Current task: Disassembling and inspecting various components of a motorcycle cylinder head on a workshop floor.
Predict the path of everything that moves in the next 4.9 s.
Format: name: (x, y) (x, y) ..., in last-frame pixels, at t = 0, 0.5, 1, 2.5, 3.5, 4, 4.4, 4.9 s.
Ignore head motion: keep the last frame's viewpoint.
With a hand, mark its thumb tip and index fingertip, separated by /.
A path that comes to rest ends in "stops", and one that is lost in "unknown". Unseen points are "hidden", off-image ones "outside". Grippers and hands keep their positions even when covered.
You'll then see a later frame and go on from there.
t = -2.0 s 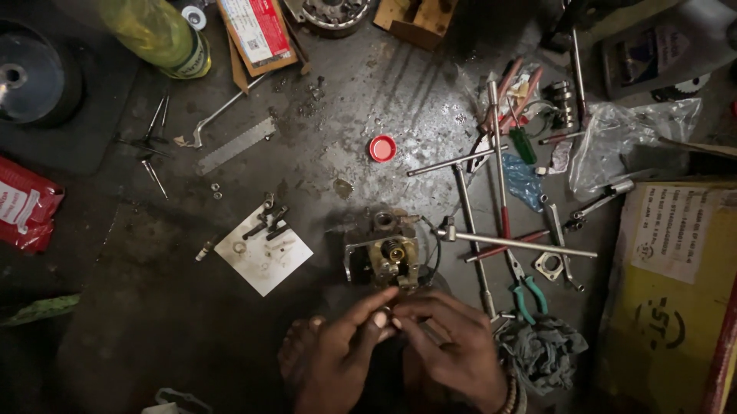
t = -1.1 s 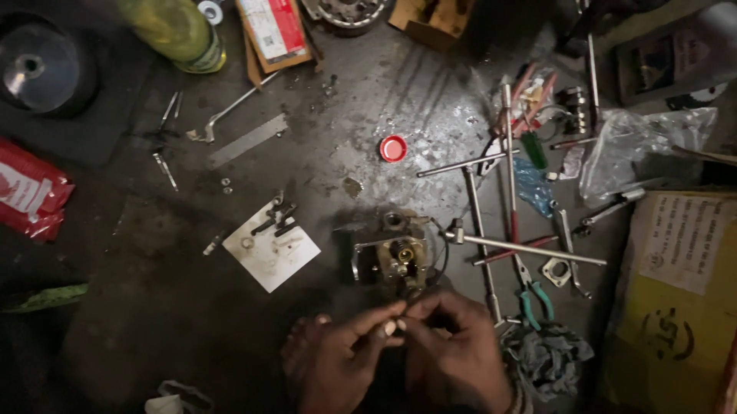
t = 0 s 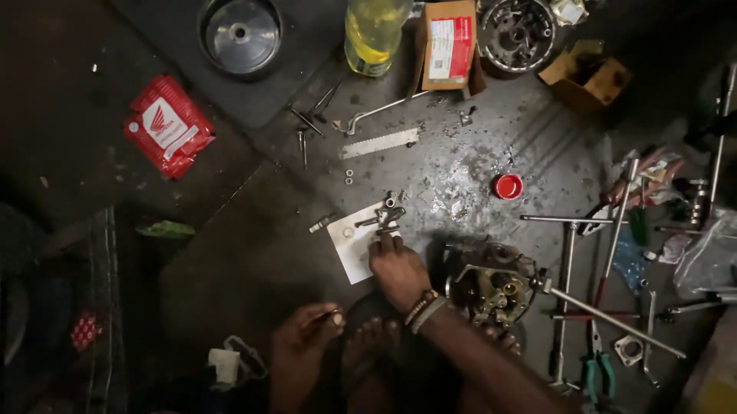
small valve spring retainer: (337, 312) (344, 307) (347, 307) (557, 346) (569, 334) (573, 337) (565, 338) (548, 340)
left hand: (335, 322)/(333, 309) (342, 315)/(341, 304) (346, 314)/(345, 303) (551, 351)/(558, 338) (566, 338)/(566, 322) (567, 342)/(572, 323) (558, 340)/(561, 326) (536, 347)/(544, 333)
right hand: (383, 261)/(380, 250) (385, 266)/(382, 254) (389, 266)/(389, 251) (568, 374)/(573, 367) (581, 349)/(586, 341) (576, 346)/(601, 335) (563, 349)/(588, 336) (559, 346)/(566, 326)

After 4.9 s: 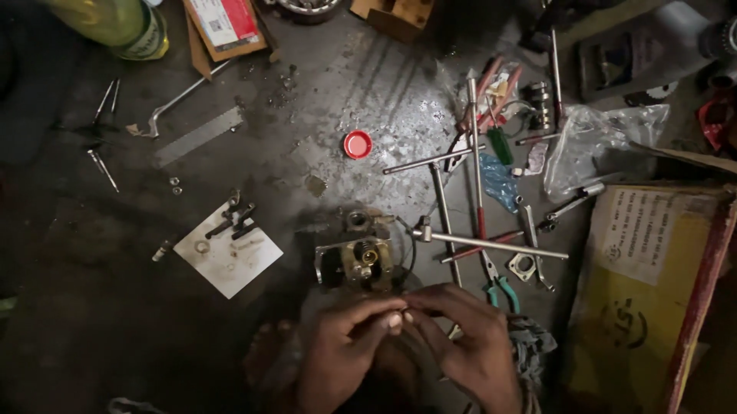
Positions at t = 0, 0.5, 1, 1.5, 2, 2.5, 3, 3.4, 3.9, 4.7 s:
small valve spring retainer: (403, 310) (369, 257) (364, 261) (366, 260) (368, 259) hidden hidden hidden hidden hidden
left hand: (396, 320)/(403, 301) (333, 261)/(319, 231) (352, 259)/(332, 223) (354, 259)/(337, 227) (352, 254)/(337, 223) (361, 254)/(341, 201) (365, 253)/(341, 199) (364, 252)/(341, 200) (359, 250)/(341, 202) (359, 253)/(335, 192)
right hand: (411, 315)/(411, 294) (380, 260)/(372, 249) (375, 264)/(366, 253) (386, 273)/(365, 253) (380, 267)/(377, 252) (379, 264)/(378, 245) (377, 261)/(379, 213) (378, 256)/(378, 209) (393, 258)/(375, 214) (386, 266)/(375, 221)

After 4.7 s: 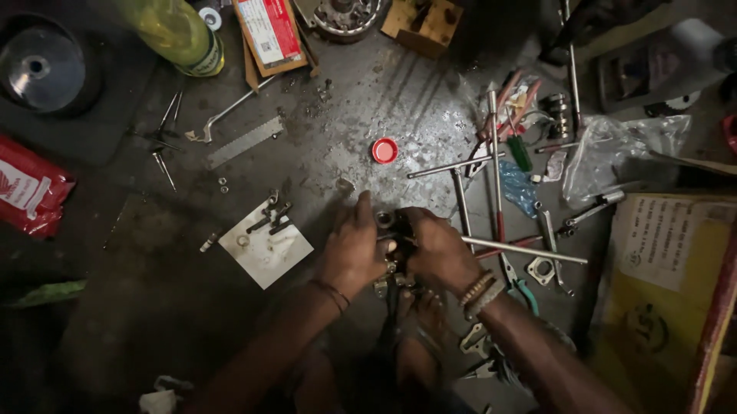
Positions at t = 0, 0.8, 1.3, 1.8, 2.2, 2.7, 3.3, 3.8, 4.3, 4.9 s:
grey cloth rag: (524, 366) (524, 366) (524, 366) (524, 366) (524, 366) (524, 366) (524, 366) (524, 366) (538, 350) (592, 329)
left hand: (386, 250)/(365, 194) (394, 254)/(368, 216) (400, 255)/(372, 214) (382, 245)/(370, 206) (385, 247)/(370, 202) (385, 241)/(365, 202) (400, 243)/(368, 212) (383, 245)/(363, 212) (398, 294)/(403, 259) (585, 354)/(587, 317)
right hand: (411, 262)/(402, 221) (400, 249)/(400, 226) (403, 244)/(407, 227) (409, 242)/(404, 222) (412, 242)/(407, 221) (407, 240)/(408, 213) (404, 240)/(396, 211) (406, 242)/(402, 218) (531, 392)/(548, 362) (557, 347)/(577, 329)

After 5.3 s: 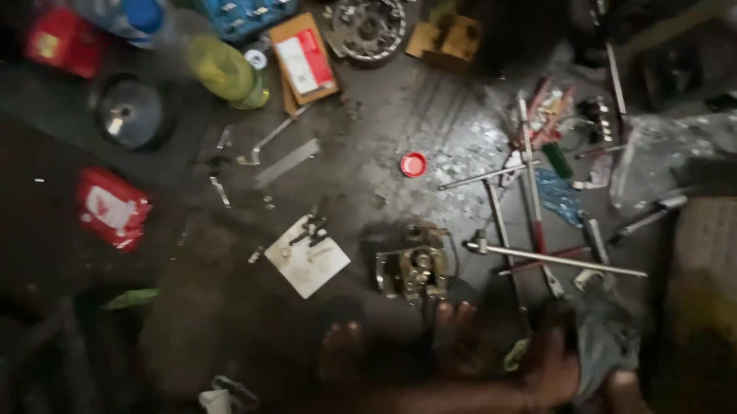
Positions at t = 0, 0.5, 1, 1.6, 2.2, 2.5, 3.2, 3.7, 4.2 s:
motorcycle cylinder head: (412, 265) (412, 265) (412, 265) (412, 265) (412, 265) (412, 265) (414, 261) (408, 264) (407, 235)
grey cloth rag: (601, 345) (583, 341) (570, 338) (532, 367) (532, 367) (532, 367) (532, 367) (532, 367) (569, 374)
steel rocker shaft pin: hidden hidden hidden hidden (325, 247) (399, 330) (525, 306) hidden hidden

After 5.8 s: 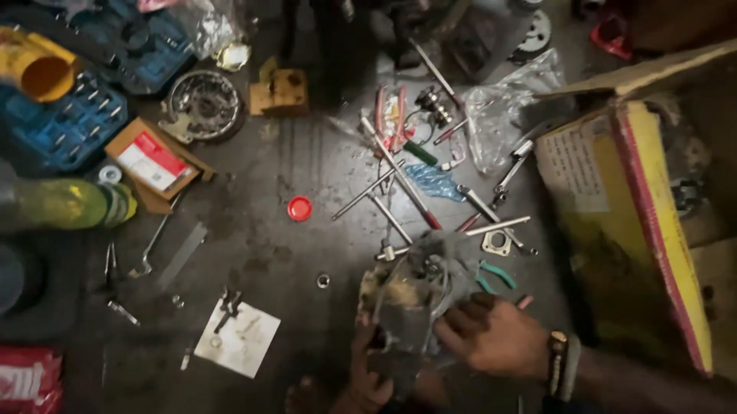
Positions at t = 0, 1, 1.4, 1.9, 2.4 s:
motorcycle cylinder head: (405, 308) outside outside hidden hidden
grey cloth rag: (443, 276) (426, 261) (417, 348) (415, 317) (415, 317)
left hand: (367, 323)/(379, 304) outside outside outside outside
right hand: (464, 352)/(452, 328) (475, 261)/(471, 254) (431, 353)/(411, 349) (352, 254)/(356, 254) (293, 254)/(287, 253)

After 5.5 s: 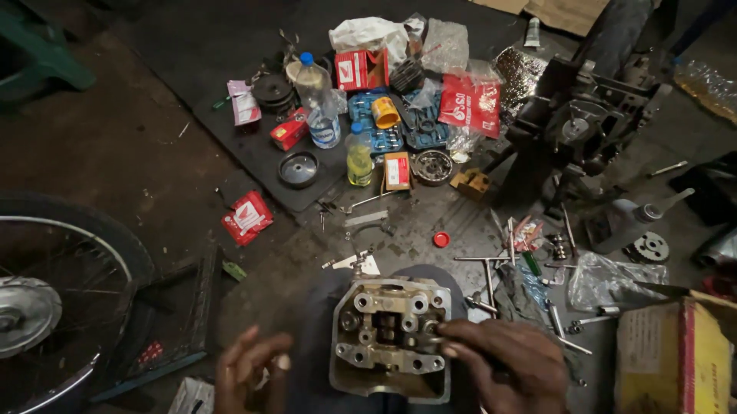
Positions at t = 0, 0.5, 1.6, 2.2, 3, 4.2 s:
motorcycle cylinder head: (391, 339) (391, 339) (390, 337) (397, 340) (386, 312) hidden
left hand: (284, 364)/(254, 336) (323, 374)/(314, 354) (401, 377)/(390, 329) (403, 355)/(407, 322) (419, 282)/(415, 277) unknown
right hand: (452, 340)/(451, 323) (444, 342)/(436, 319) (440, 341)/(434, 322) (437, 338)/(431, 329) (471, 271)/(460, 282) (440, 241)/(441, 235)

